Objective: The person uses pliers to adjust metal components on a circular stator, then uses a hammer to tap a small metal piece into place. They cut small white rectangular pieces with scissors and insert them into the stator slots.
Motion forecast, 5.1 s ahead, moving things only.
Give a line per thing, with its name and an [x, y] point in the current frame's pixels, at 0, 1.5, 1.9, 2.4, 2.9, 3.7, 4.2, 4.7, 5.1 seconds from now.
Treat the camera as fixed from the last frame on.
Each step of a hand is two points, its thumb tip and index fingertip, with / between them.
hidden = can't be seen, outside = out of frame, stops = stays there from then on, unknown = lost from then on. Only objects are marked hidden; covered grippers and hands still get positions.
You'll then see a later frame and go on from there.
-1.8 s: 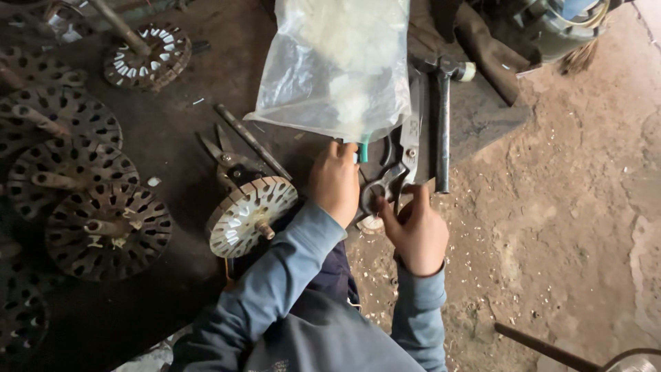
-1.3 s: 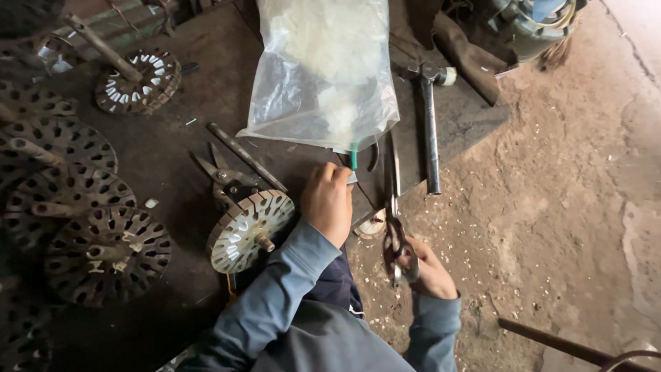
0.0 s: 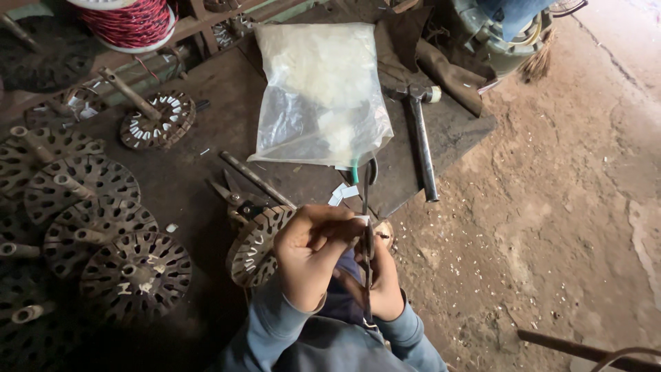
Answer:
large metal scissors: [368, 248] [360, 262] [360, 257] [339, 271] [322, 285] [331, 293] [329, 276] [333, 288] [334, 285]
small white rectangular insulation piece: [362, 219] [348, 244] [338, 254] [295, 254] [279, 251] [300, 249] [247, 244] [308, 220] [320, 232]
left hand: [354, 233]/[346, 216] [351, 259]/[340, 237] [336, 261]/[329, 252] [292, 256]/[293, 242] [269, 252]/[260, 241] [296, 267]/[290, 248] [269, 255]/[254, 225] [309, 234]/[301, 222] [309, 239]/[300, 212]
right hand: [338, 273]/[354, 232] [350, 288]/[354, 283] [342, 295]/[344, 279] [327, 313]/[335, 306] [323, 327]/[316, 285] [313, 315]/[324, 314] [309, 315]/[316, 297] [312, 320]/[309, 283] [309, 310]/[314, 304]

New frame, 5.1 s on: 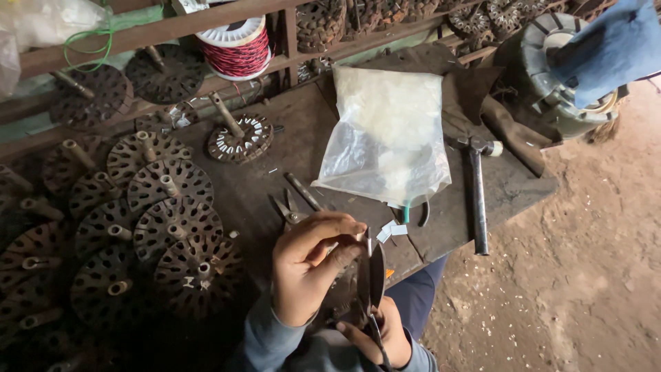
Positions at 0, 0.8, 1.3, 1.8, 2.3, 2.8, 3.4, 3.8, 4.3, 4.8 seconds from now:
large metal scissors: [370, 305] [424, 232] [444, 197] stops
round stator with shaft and white slot liners: [329, 258] [329, 258] [329, 258] [329, 258] [329, 258] [329, 258] [326, 251] [327, 250] [329, 238] [328, 235]
small white rectangular insulation piece: [369, 245] [337, 236] [370, 260] [367, 290] [344, 308] [335, 321] hidden hidden hidden hidden
left hand: [358, 251]/[354, 225] [333, 241]/[321, 216] [364, 268]/[359, 257] [354, 297]/[353, 290] [344, 317]/[343, 323] [335, 343]/[330, 340] outside/[254, 368] [266, 360]/[259, 349] [328, 231]/[316, 208] [323, 223]/[311, 204]
right hand: [342, 326]/[348, 321] [406, 264]/[411, 259] [417, 234]/[417, 226] [379, 296]/[377, 290] [358, 311]/[348, 307] [344, 328]/[339, 320] [336, 242]/[345, 240] [340, 245]/[351, 216] [344, 239]/[346, 212] [339, 233]/[344, 205]

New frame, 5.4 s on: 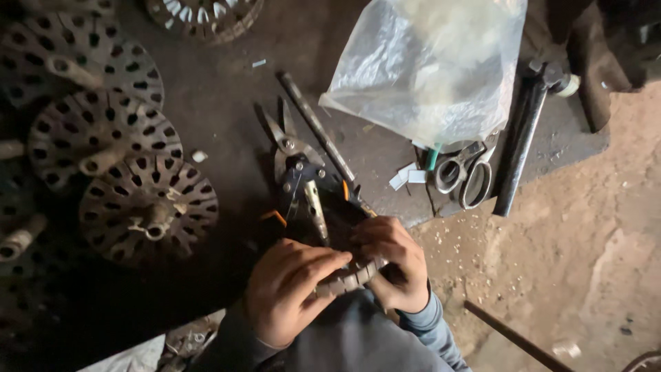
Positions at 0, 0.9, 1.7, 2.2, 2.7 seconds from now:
round stator with shaft and white slot liners: [348, 277] [297, 246] [319, 266] stops
left hand: [336, 286]/[342, 252] [289, 268]/[284, 245] [330, 345]/[341, 338] [276, 338]/[276, 324] [278, 340]/[265, 318]
right hand: [360, 261]/[366, 246] [318, 267]/[300, 236] [400, 306]/[403, 298] [375, 342]/[371, 332] [307, 308]/[310, 290]

